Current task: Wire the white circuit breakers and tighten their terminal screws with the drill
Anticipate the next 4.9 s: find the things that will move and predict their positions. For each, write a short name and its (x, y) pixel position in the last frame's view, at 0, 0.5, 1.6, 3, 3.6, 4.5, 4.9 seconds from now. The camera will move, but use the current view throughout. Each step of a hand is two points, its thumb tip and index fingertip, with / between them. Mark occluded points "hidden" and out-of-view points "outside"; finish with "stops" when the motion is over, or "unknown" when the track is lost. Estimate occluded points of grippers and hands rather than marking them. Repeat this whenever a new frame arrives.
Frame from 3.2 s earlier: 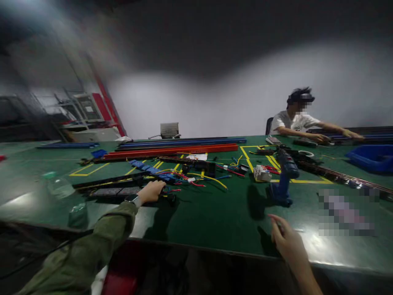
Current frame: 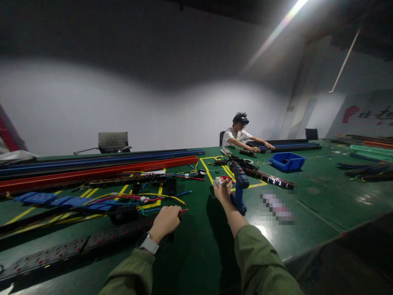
black power strip with wires: (89, 243) (88, 244) (88, 245) (103, 233) stops
white circuit breaker: (219, 182) (209, 189) (194, 206) (198, 206) (199, 205) (198, 199) (197, 200)
blue cordless drill: (239, 188) (239, 188) (239, 188) (239, 188) (239, 188) (236, 187) (222, 211)
left hand: (176, 215)/(181, 215) (183, 212)/(181, 214) (182, 212)/(183, 212) (189, 215)/(193, 199) (194, 209)/(196, 206) (194, 202)/(193, 201) (194, 204)/(195, 199)
right hand: (216, 185)/(227, 177) (207, 188)/(209, 184) (194, 211)/(194, 203) (201, 210)/(198, 204) (204, 210)/(198, 198) (229, 183)/(231, 183) (213, 203)/(213, 199)

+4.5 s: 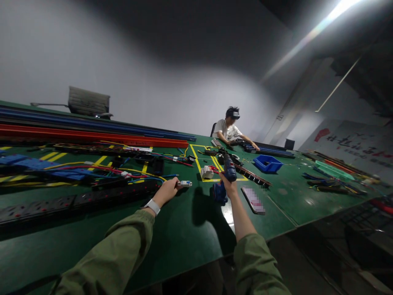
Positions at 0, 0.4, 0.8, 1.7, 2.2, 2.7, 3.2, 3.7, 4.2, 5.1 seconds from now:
blue cordless drill: (225, 179) (211, 199) (204, 224) stops
right hand: (221, 174)/(221, 174) (204, 191)/(203, 186) (193, 215)/(193, 213) (191, 215)/(192, 211) (192, 217)/(190, 209) (192, 216)/(191, 208) (193, 217)/(190, 204) (193, 216)/(191, 201) stops

